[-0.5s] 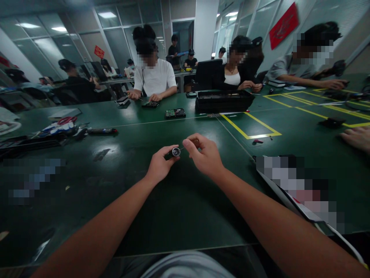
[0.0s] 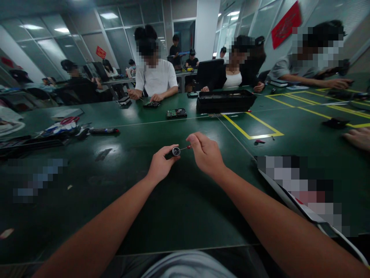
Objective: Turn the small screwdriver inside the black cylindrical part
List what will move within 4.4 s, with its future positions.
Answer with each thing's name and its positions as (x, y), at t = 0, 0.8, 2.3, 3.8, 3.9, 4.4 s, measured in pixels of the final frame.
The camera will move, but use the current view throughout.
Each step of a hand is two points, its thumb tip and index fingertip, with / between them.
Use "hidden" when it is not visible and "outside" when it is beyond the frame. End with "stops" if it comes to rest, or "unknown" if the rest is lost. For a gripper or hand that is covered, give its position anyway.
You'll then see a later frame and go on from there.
small red-handled screwdriver: (190, 147) (195, 141) (190, 146) stops
right hand: (191, 138)/(187, 142) (200, 131)/(197, 135) (193, 137)/(187, 135) (193, 139)/(190, 140) (192, 139)/(190, 142) (193, 135)/(188, 137)

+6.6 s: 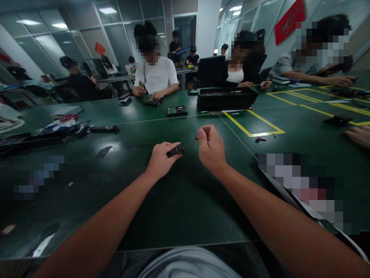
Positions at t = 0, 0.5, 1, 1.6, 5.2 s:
black cylindrical part with silver rim: (175, 151) (168, 146) (175, 144) (180, 146) hidden
left hand: (179, 155)/(180, 143) (175, 148)/(172, 138) (183, 147)/(180, 146) (184, 150)/(183, 148) unknown
right hand: (200, 130)/(198, 134) (196, 131)/(194, 131) (195, 134)/(192, 128) (194, 136)/(190, 130) (188, 141)/(186, 135)

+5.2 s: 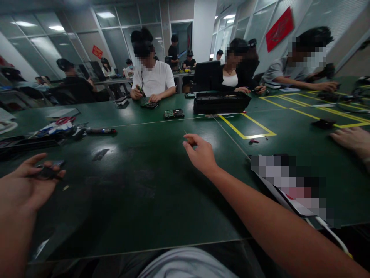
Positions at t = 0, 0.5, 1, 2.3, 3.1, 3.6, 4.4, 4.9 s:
black cylindrical part with silver rim: hidden (140, 141) (172, 147) (171, 151) (174, 154) (176, 154) (174, 151) (171, 150)
right hand: (185, 143)/(182, 137) (185, 142)/(182, 135) (184, 140)/(187, 143) (186, 136)/(186, 141) (191, 133)/(188, 135) (198, 128)/(195, 135) (199, 128)/(195, 134) (191, 135)/(187, 137)

